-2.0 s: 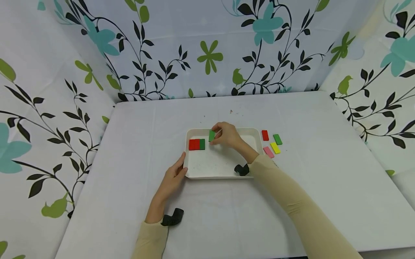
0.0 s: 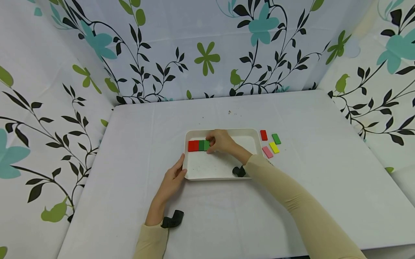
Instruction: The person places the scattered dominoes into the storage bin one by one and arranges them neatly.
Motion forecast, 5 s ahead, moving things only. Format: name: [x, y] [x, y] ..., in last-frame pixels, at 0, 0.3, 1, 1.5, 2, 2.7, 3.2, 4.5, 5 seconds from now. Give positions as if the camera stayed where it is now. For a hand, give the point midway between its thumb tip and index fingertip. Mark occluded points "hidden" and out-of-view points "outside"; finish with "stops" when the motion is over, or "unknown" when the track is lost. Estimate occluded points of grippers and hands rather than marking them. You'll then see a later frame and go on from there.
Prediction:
light green domino: [276, 139] [276, 139] [276, 139] [276, 139] [276, 139] [276, 139] [277, 138] [256, 121] [226, 128]
right hand: [203, 147] [203, 146] [203, 144] [222, 126] [271, 118] [274, 135] [272, 138] [252, 122] [222, 129]

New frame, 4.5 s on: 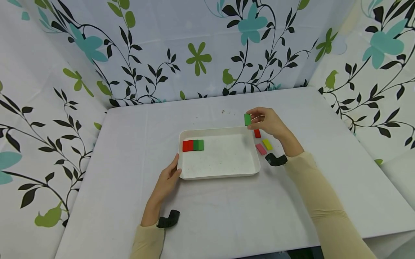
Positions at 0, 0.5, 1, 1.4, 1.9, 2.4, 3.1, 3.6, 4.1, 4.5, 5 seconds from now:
light green domino: [248, 119] [218, 127] [212, 133] [209, 136] [207, 143] stops
right hand: [244, 120] [215, 128] [208, 134] [205, 138] [203, 144] [203, 146] [203, 146] [203, 145] [210, 131] [240, 121] [263, 131]

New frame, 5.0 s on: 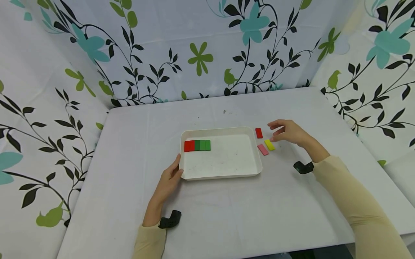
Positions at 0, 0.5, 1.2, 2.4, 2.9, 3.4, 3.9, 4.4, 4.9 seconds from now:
yellow domino: [269, 145] [269, 145] [269, 144] [271, 123] [254, 117] [237, 120] [221, 125] [215, 132] [212, 138]
right hand: [265, 132] [264, 144] [264, 144] [265, 124] [250, 118] [234, 121] [218, 127] [212, 134] [209, 140]

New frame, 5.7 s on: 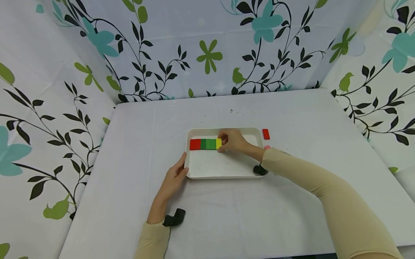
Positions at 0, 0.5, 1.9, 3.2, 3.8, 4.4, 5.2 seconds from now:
red domino: [266, 134] [266, 134] [266, 134] [266, 134] [267, 134] [268, 132] [268, 118]
right hand: [215, 146] [214, 145] [218, 135] [263, 129] [262, 134] [263, 132] [263, 117]

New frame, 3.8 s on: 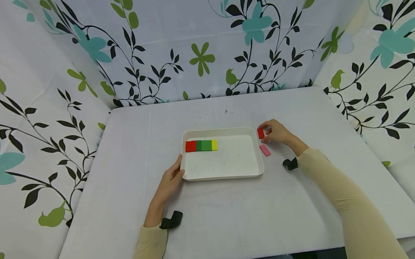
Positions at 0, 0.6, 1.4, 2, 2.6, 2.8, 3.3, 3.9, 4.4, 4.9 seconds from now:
red domino: [261, 133] [262, 131] [261, 117] [238, 120] [222, 133] [221, 134] [219, 139] [219, 143] stops
right hand: [257, 134] [257, 132] [257, 117] [235, 121] [219, 134] [218, 135] [216, 140] [215, 145] stops

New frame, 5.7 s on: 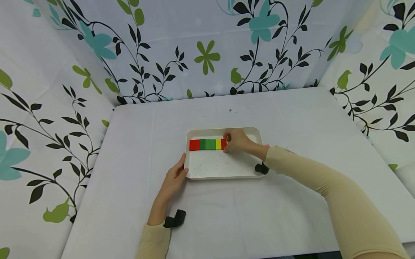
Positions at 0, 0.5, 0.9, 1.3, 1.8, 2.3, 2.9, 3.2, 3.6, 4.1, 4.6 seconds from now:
pink domino: [267, 146] [267, 146] [267, 146] [267, 146] [267, 146] [271, 150] [272, 140] [263, 129] [247, 130] [235, 138] [232, 142]
right hand: [221, 145] [222, 132] [246, 118] [263, 127] [266, 144] [265, 150] [265, 139] [257, 129] [241, 130] [230, 138] [226, 142]

